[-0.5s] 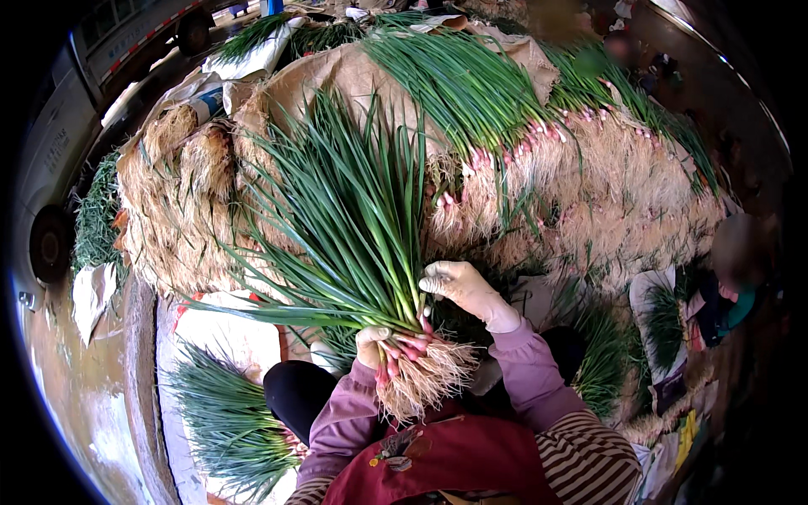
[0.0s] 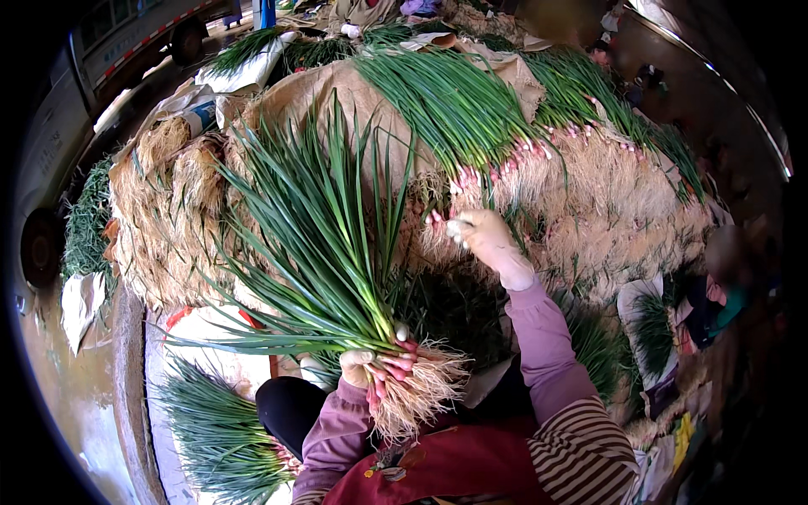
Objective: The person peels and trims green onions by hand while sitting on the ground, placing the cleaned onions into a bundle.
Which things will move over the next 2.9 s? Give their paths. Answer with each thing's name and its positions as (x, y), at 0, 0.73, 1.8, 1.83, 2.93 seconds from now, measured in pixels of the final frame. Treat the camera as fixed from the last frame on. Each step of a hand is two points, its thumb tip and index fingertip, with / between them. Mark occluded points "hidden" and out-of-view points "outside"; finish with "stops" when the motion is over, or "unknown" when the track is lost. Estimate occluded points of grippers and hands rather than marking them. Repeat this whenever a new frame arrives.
bunch of green onions: (351, 290) (356, 302) (360, 293) (366, 291) (391, 275)
single green onion: hidden (402, 285) (612, 351) (601, 358) hidden
left hand: (367, 352)/(397, 333) (364, 342)/(399, 334) (354, 347)/(380, 326) (357, 345)/(385, 325) (367, 281)/(377, 274)
right hand: (452, 230)/(453, 230) (411, 305)/(413, 302) (595, 368)/(594, 371) (589, 377)/(591, 380) (435, 368)/(441, 317)

